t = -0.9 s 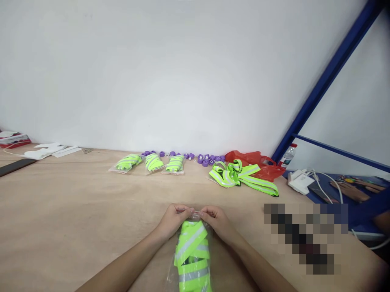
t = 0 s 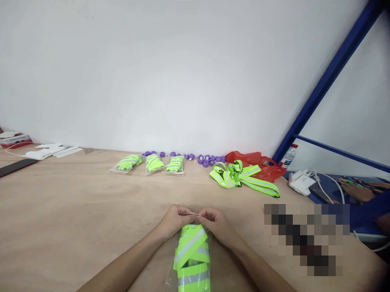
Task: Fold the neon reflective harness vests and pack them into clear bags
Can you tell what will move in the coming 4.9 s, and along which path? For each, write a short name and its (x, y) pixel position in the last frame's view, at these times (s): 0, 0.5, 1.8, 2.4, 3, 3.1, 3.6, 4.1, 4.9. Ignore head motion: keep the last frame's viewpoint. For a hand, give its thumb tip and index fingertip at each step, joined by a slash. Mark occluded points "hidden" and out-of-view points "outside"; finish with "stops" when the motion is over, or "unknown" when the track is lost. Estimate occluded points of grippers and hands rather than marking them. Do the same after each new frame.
neon reflective vest packed in clear zip bag: (192, 257) (192, 257) (193, 250) stops
left hand: (200, 217)/(195, 221) (200, 219)/(196, 221) (201, 226)/(204, 222) (200, 228)/(203, 225) stops
right hand: (195, 216)/(199, 223) (196, 217)/(199, 223) (202, 214)/(205, 219) (201, 215)/(203, 221) (199, 215)/(203, 222) (199, 215)/(203, 222) (201, 216)/(206, 222) (201, 215)/(205, 219) (201, 215)/(205, 217)

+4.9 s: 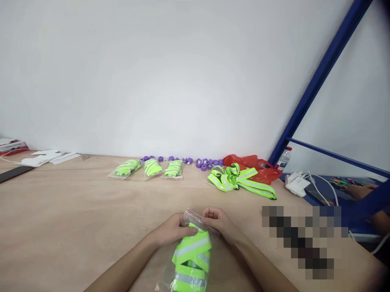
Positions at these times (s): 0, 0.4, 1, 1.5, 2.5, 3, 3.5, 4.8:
neon reflective vest packed in clear zip bag: (191, 254) (192, 253) (192, 254) (190, 249) (196, 200) (193, 187) (192, 174) (193, 171)
left hand: (199, 233)/(202, 230) (199, 232)/(202, 231) (199, 233)/(203, 230) (198, 226)/(200, 225) (187, 225)/(198, 207) (193, 226)/(191, 201) (199, 230)/(195, 210) (197, 227)/(196, 209)
right hand: (200, 219)/(204, 221) (200, 218)/(203, 223) (201, 222)/(200, 220) (204, 213)/(208, 218) (198, 221)/(192, 205) (193, 202)/(190, 189) (194, 187)/(190, 175) unknown

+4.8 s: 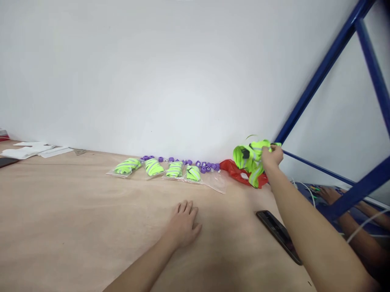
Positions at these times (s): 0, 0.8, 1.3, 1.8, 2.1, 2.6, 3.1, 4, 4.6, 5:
loose neon reflective harness vest with black buckles: hidden (198, 201) (193, 214) (196, 208) (197, 209) (195, 210) (194, 206) (196, 209) (194, 202) (194, 205)
left hand: (201, 225)/(198, 209) (190, 205)/(197, 202) (185, 198)/(185, 195) (179, 192)/(177, 189) (174, 193)/(171, 178) (198, 224)/(200, 209) (190, 213)/(190, 192) (190, 204)/(189, 185) (178, 192)/(174, 176) (183, 201)/(183, 187)

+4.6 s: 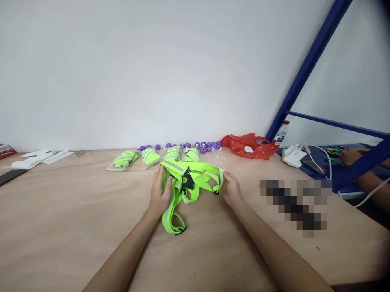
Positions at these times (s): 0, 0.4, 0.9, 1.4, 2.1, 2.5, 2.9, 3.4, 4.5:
loose neon reflective harness vest with black buckles: (188, 186) (190, 188) (190, 191) (189, 192) (186, 190) (201, 181) (207, 192) (209, 219) (206, 225)
left hand: (170, 178)/(165, 163) (180, 186)/(179, 172) (182, 194)/(183, 183) (182, 194)/(187, 176) (169, 179)/(168, 170) (166, 181)/(162, 169) (172, 184)/(170, 172) (175, 184)/(176, 180) (176, 177)/(181, 181)
right hand: (222, 170)/(221, 175) (232, 166)/(229, 162) (208, 181)/(206, 178) (199, 191)/(190, 185) (204, 186)/(202, 186) (239, 168)/(237, 163) (237, 167)/(231, 175) (225, 171)/(225, 182) (213, 180)/(213, 177)

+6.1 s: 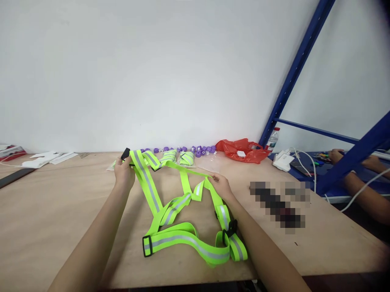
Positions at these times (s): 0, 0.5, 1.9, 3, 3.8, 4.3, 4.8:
loose neon reflective harness vest with black buckles: (186, 211) (184, 204) (178, 208) (177, 205) (179, 207) (182, 204) (185, 205)
left hand: (135, 155)/(128, 155) (128, 165)/(118, 168) (149, 177)/(150, 172) (147, 176)/(147, 176) (153, 182)/(150, 184) (152, 180)/(149, 183) (146, 176)/(146, 177)
right hand: (209, 177)/(207, 178) (213, 182)/(212, 181) (178, 188)/(178, 186) (163, 180)/(166, 175) (168, 184)/(158, 176) (180, 168)/(179, 165) (184, 173)/(183, 176)

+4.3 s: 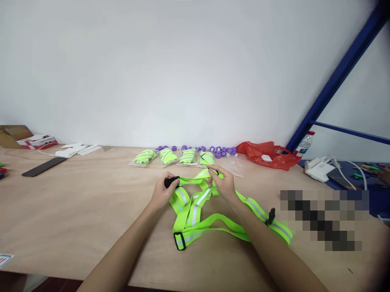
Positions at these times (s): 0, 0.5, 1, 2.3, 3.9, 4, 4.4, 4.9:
loose neon reflective harness vest with black buckles: (211, 208) (212, 209) (212, 201) (211, 202) (211, 190) (210, 191) (208, 191) (206, 190)
left hand: (179, 179)/(175, 182) (173, 175)/(171, 176) (168, 171)/(167, 169) (141, 169)/(139, 166) (203, 222)/(207, 225) (202, 228)/(202, 235) (204, 212)/(210, 202) (192, 197)/(195, 192)
right hand: (208, 170)/(205, 166) (210, 175)/(207, 178) (184, 214)/(180, 203) (207, 232)/(197, 227) (259, 166)/(255, 171) unknown

